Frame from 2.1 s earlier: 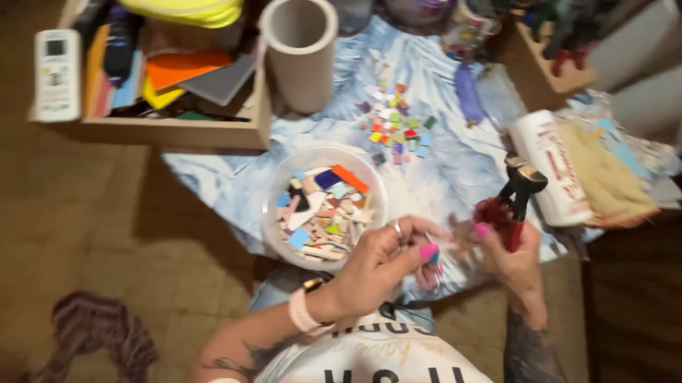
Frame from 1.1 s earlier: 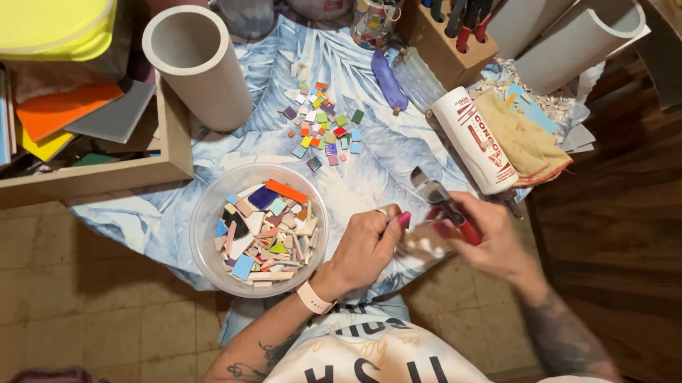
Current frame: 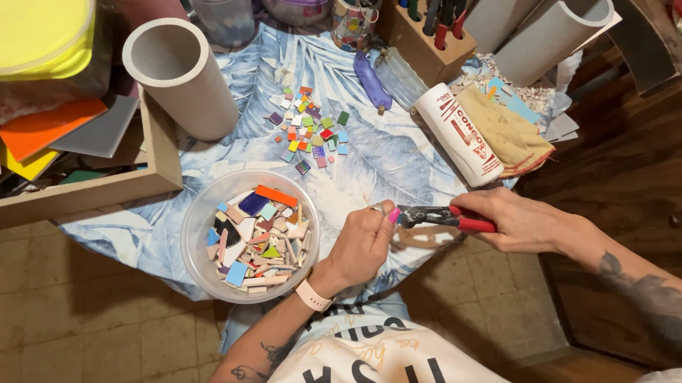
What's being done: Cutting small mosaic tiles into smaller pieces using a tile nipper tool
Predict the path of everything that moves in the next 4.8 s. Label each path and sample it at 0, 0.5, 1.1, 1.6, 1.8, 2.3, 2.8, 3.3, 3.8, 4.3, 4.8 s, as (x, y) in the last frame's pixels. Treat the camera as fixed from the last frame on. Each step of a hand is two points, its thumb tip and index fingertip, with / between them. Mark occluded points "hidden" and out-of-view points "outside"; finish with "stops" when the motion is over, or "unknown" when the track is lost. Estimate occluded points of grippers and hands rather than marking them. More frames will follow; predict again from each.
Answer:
red-handled tile nippers: (442, 217) (443, 222) (443, 218) (458, 201) (460, 201) (440, 205) (440, 201) (420, 197) (440, 191) (436, 191) (432, 193)
left hand: (395, 212)/(383, 237) (398, 216)/(387, 241) (396, 212)/(393, 234) (410, 230)/(397, 236) (409, 238)/(397, 235) (407, 230)/(409, 239) (408, 229)/(389, 250) (396, 219)/(395, 245) (400, 215)/(401, 229) (404, 219)/(390, 242) (394, 211)/(396, 238)
right hand: (483, 231)/(462, 225) (487, 234)/(470, 230) (468, 233)/(457, 224) (457, 226)/(463, 234) (456, 226)/(463, 236) (413, 236)/(419, 217) (409, 242)/(413, 206) (403, 233)/(407, 196) (432, 229)/(436, 190) (411, 232)/(418, 196) (418, 229)/(420, 210)

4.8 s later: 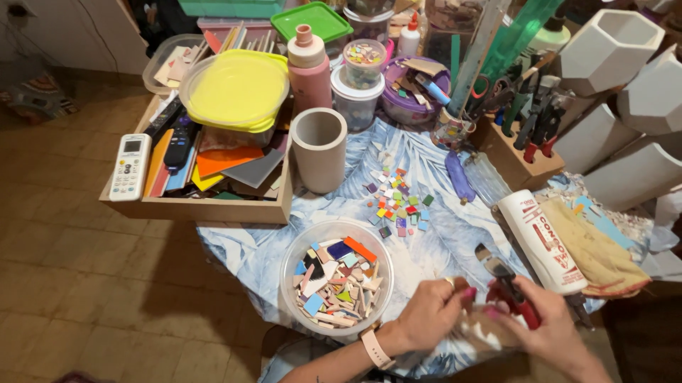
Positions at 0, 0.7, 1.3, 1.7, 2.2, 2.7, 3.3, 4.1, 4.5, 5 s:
red-handled tile nippers: (508, 285) (507, 288) (506, 289) (505, 290) (504, 289) (505, 294) (505, 296) (508, 300) stops
small teal tile: hidden (465, 275) (466, 276) (467, 277) (465, 277) (467, 281) (468, 282) (469, 288) stops
left hand: (468, 289)/(466, 316) (460, 267)/(454, 288) (462, 268)/(449, 296) (462, 269)/(447, 299) (461, 269)/(449, 294) (462, 272)/(450, 296) (464, 275)/(454, 297) (467, 279)/(460, 301) (467, 280)/(454, 304) (465, 280)/(455, 304)
right hand: (489, 317)/(493, 299) (529, 310)/(511, 284) (525, 305)/(519, 295) (540, 313)/(509, 285) (524, 310)/(510, 290) (529, 314)/(507, 290) (528, 316)/(509, 291) (529, 321)/(513, 299) (526, 319)/(516, 304) (537, 322)/(522, 311)

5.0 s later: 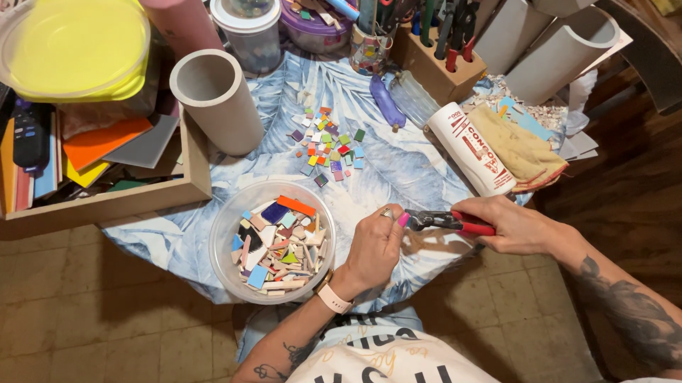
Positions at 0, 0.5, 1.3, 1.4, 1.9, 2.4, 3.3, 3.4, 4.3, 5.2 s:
red-handled tile nippers: (448, 221) (447, 223) (446, 223) (446, 223) (445, 224) (444, 224) (468, 192) (468, 192) (465, 190) (437, 195)
small teal tile: (408, 222) (408, 224) (407, 223) (407, 223) (406, 223) (407, 223) hidden hidden (299, 171) (297, 176)
left hand: (402, 214)/(398, 239) (404, 216)/(393, 243) (403, 216)/(403, 234) (403, 215)/(403, 235) (401, 216)/(400, 235) (405, 217)/(403, 235) (414, 256)/(402, 276) (399, 255)/(393, 253) (278, 155)/(281, 157) (285, 266)/(283, 247)
right hand: (476, 234)/(462, 227) (476, 235)/(466, 232) (472, 240)/(449, 219) (474, 240)/(449, 219) (468, 240)/(454, 228) (469, 244)/(454, 231) (440, 212)/(438, 198) (439, 212)/(437, 197) (434, 211)/(436, 196) (419, 215)/(421, 199)

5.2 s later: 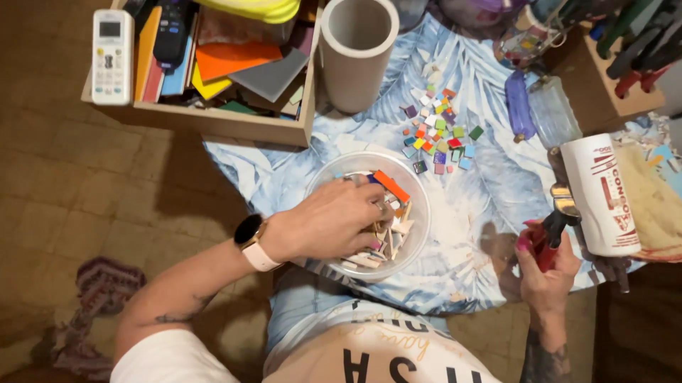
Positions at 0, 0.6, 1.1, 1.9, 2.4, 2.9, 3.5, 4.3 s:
red-handled tile nippers: (554, 227) (564, 229) (568, 231) (562, 229) (562, 229) (565, 233) stops
angular white tile piece: hidden hidden hidden (375, 219) (374, 209) (357, 194) hidden hidden
left hand: (377, 244)/(379, 224) (376, 245)/(384, 248) (348, 235)/(355, 225) (369, 212)/(361, 221) (363, 196)/(332, 220) (353, 186)/(337, 189) (388, 208)/(374, 200) (389, 197)/(391, 206)

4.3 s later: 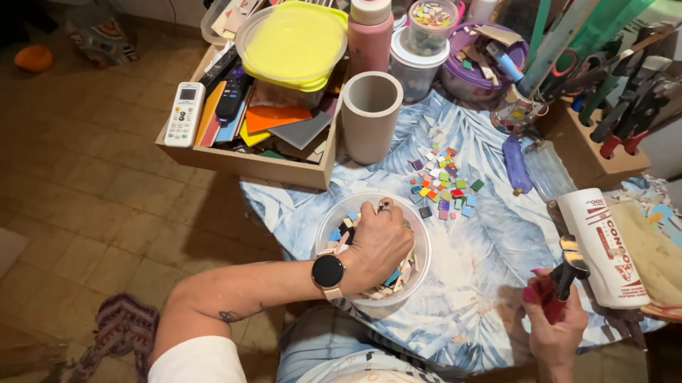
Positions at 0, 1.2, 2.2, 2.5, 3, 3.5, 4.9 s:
red-handled tile nippers: (562, 280) (565, 277) (558, 279) (555, 277) (556, 282) (553, 284) (545, 283)
left hand: (393, 235)/(394, 243) (395, 249)/(403, 243) (361, 209)/(353, 177) (360, 210)/(354, 180) (381, 226)/(386, 220) (363, 253)/(357, 258) (372, 257)/(367, 260)
right hand: (528, 290)/(541, 274) (530, 289)/(541, 273) (526, 291)/(537, 274) (523, 291)/(534, 274) (524, 293)/(535, 277) (519, 296)/(533, 276) (516, 294)/(526, 277)

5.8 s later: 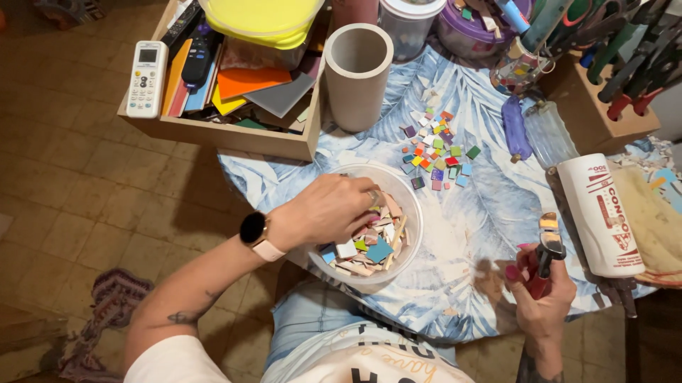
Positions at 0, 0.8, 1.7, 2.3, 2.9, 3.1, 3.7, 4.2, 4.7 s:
red-handled tile nippers: (545, 255) (541, 254) (556, 254) (561, 256) (543, 260) (539, 267) stops
mint green tile strip: hidden (397, 204) (403, 208) (411, 208) (483, 224) (489, 235) (486, 234) (487, 236) (488, 242)
left hand: (375, 215)/(372, 207) (399, 191)/(380, 209) (409, 230)/(413, 204) (413, 220)/(421, 208) (484, 231)/(488, 229) (492, 238)/(492, 240) (490, 238)/(489, 242) (490, 240)/(491, 245) (492, 244)/(491, 250)
right hand: (510, 267)/(525, 248) (508, 268)/(523, 247) (521, 264)/(530, 246) (524, 267)/(535, 247) (559, 286)/(555, 250) (562, 294)/(547, 253) (563, 300)/(543, 250) (558, 297)/(544, 261) (556, 297)/(548, 272)

